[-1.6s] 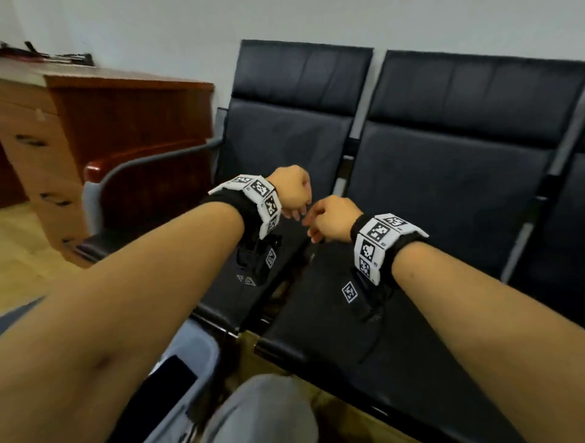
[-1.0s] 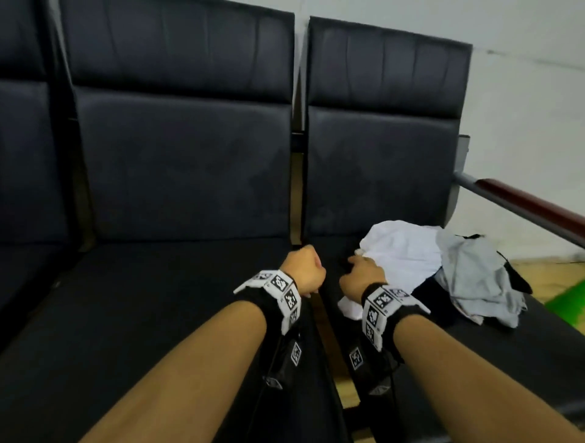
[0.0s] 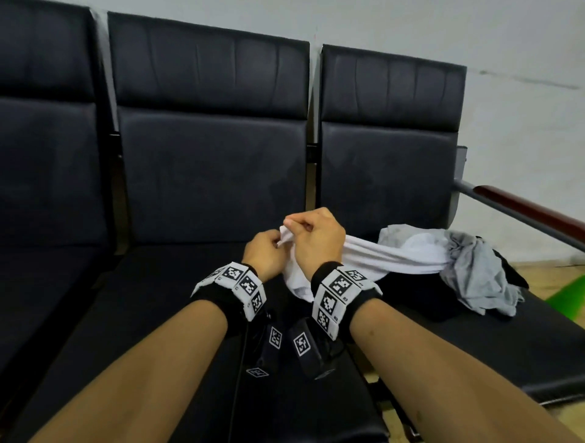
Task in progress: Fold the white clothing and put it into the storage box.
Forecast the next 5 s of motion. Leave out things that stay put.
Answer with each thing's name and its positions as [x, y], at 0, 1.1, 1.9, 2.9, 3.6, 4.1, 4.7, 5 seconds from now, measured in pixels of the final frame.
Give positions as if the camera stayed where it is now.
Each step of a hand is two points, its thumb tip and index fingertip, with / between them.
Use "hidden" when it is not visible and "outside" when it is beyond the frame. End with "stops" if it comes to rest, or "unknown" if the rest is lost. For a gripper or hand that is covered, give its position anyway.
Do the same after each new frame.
white tank top: [370, 257] [219, 321] [237, 303] [244, 322] [208, 339] [202, 306] [193, 313] [194, 309]
left hand: [289, 242]/[287, 249] [167, 273]/[181, 275] [186, 280]/[193, 284] [160, 274]/[162, 275] [214, 318]/[200, 313] [180, 258]/[191, 276] [150, 270]/[129, 305] [97, 272]/[111, 276]
right hand: [288, 218]/[286, 218] [227, 341]/[221, 324] [270, 336]/[270, 285] [289, 263]/[300, 295] [232, 265]/[227, 259] [215, 314]/[210, 294] [236, 276]/[227, 288] [263, 256]/[252, 261]

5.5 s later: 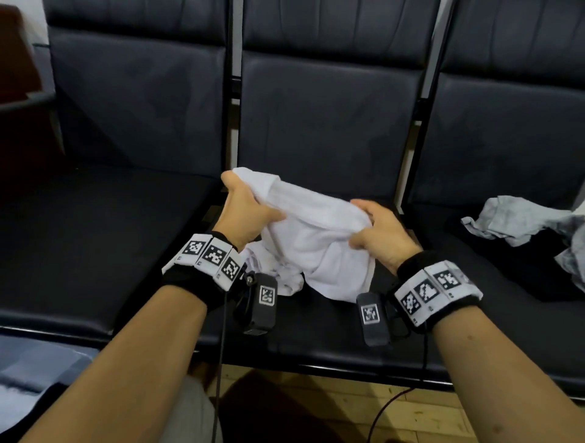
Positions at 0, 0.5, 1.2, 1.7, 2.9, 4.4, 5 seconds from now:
white tank top: [311, 237] [336, 168] [332, 217] [306, 255] [309, 248] [308, 276] [315, 309]
left hand: [284, 208]/[246, 182] [273, 74]/outside outside [241, 154]/[239, 157] [288, 203]/[268, 187] [277, 217]/[258, 207] [279, 380]/[259, 408]
right hand: [347, 244]/[345, 205] [441, 137]/[428, 149] outside [423, 165]/[412, 177] [348, 209]/[374, 206] [341, 229]/[350, 227] [361, 416]/[363, 438]

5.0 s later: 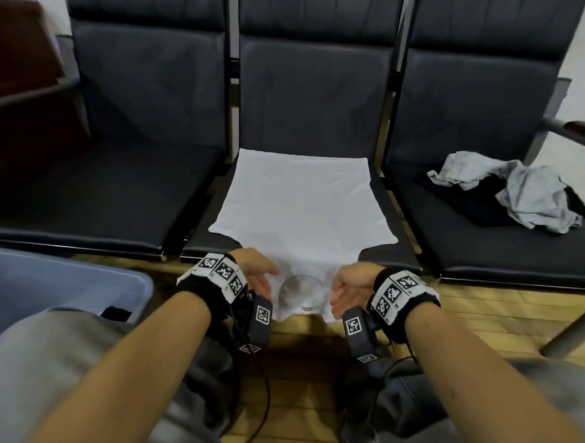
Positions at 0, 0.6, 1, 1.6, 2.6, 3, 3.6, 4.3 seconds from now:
white tank top: [303, 224] [303, 224] [302, 227] [301, 239] [298, 214] [304, 174] [310, 173] [305, 191]
left hand: [280, 272]/[267, 290] [270, 297]/[267, 296] [280, 262]/[278, 266] [270, 367]/[264, 347] [279, 220]/[268, 220] [259, 148]/[257, 154] [288, 106]/[282, 112] [284, 142]/[280, 146]
right hand: [337, 291]/[337, 301] [334, 306]/[336, 303] [343, 261]/[338, 269] [344, 346]/[348, 347] [352, 218]/[338, 210] [365, 162]/[361, 161] [346, 106]/[343, 117] [332, 153]/[330, 154]

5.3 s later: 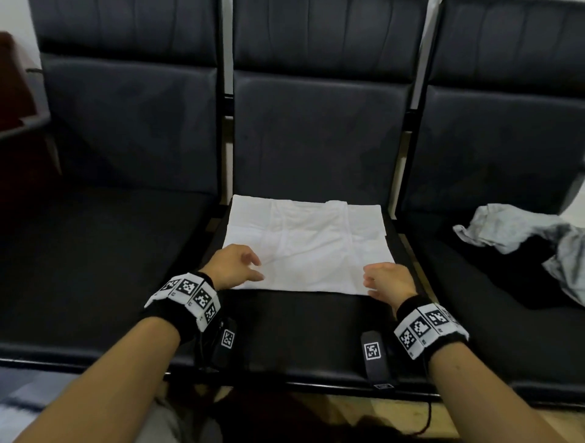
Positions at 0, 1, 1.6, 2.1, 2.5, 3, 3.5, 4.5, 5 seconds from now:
left hand: [262, 276]/[259, 266] [254, 286]/[240, 271] [206, 252]/[208, 258] [213, 272]/[199, 257] [278, 263]/[277, 259] [285, 252]/[276, 254] [282, 252]/[276, 252] [313, 270]/[290, 239] [314, 262]/[291, 239]
right hand: [365, 271]/[361, 275] [391, 285]/[404, 289] [403, 271]/[404, 277] [415, 287]/[438, 277] [358, 272]/[354, 261] [354, 261]/[353, 249] [355, 260]/[351, 251] [328, 269]/[334, 248] [347, 264]/[350, 245]

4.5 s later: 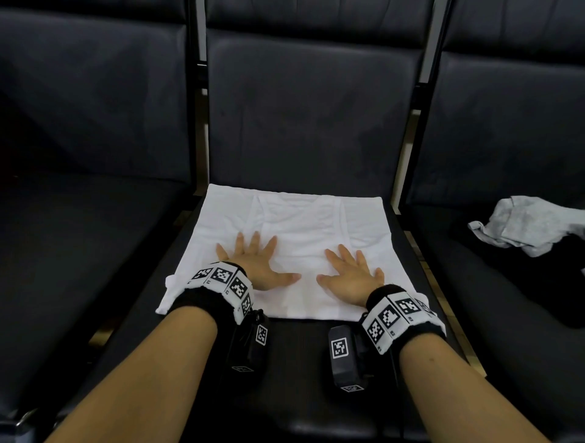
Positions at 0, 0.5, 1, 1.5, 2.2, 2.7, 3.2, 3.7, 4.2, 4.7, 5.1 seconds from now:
white tank top: [295, 255] [294, 256] [295, 258] [295, 261] [294, 265] [291, 277] [288, 313] [282, 299] [277, 295] stops
left hand: [299, 277]/[273, 238] [300, 268]/[274, 238] [192, 293]/[159, 277] [184, 297]/[170, 301] [174, 294]/[175, 286] [144, 266]/[134, 285] [132, 234]/[125, 249] [158, 224]/[154, 236] [179, 244]/[167, 246] [170, 250]/[157, 258] [172, 280]/[158, 280]
right hand: [318, 276]/[326, 249] [342, 270]/[346, 246] [412, 313]/[424, 314] [410, 305]/[412, 305] [416, 309]/[408, 294] [453, 291]/[444, 285] [456, 260]/[444, 261] [415, 251]/[406, 249] [378, 253]/[386, 249] [376, 241]/[392, 235] [295, 271]/[293, 273]

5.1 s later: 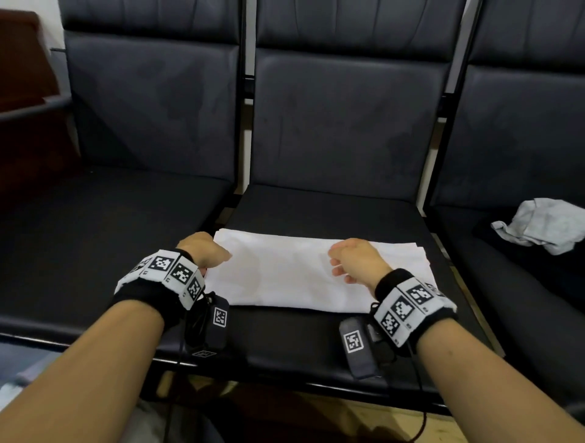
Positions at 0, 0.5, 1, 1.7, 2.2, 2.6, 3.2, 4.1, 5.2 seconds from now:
white tank top: [315, 272] [318, 273] [323, 275] [330, 273] [306, 268] [314, 257] [345, 263] [339, 272] [341, 270]
left hand: [230, 256]/[217, 257] [236, 250]/[216, 257] [239, 248]/[228, 256] [243, 233]/[237, 240] [224, 208]/[228, 218] [312, 209]/[311, 223] [326, 216]/[331, 220] [316, 266]/[293, 261] [312, 245]/[294, 246]
right hand: [333, 254]/[331, 255] [313, 269]/[315, 253] [312, 268]/[313, 253] [314, 269]/[312, 255] [275, 251]/[281, 241] [316, 192]/[290, 215] [370, 230]/[359, 229] [376, 250]/[362, 239] [377, 252]/[381, 262]

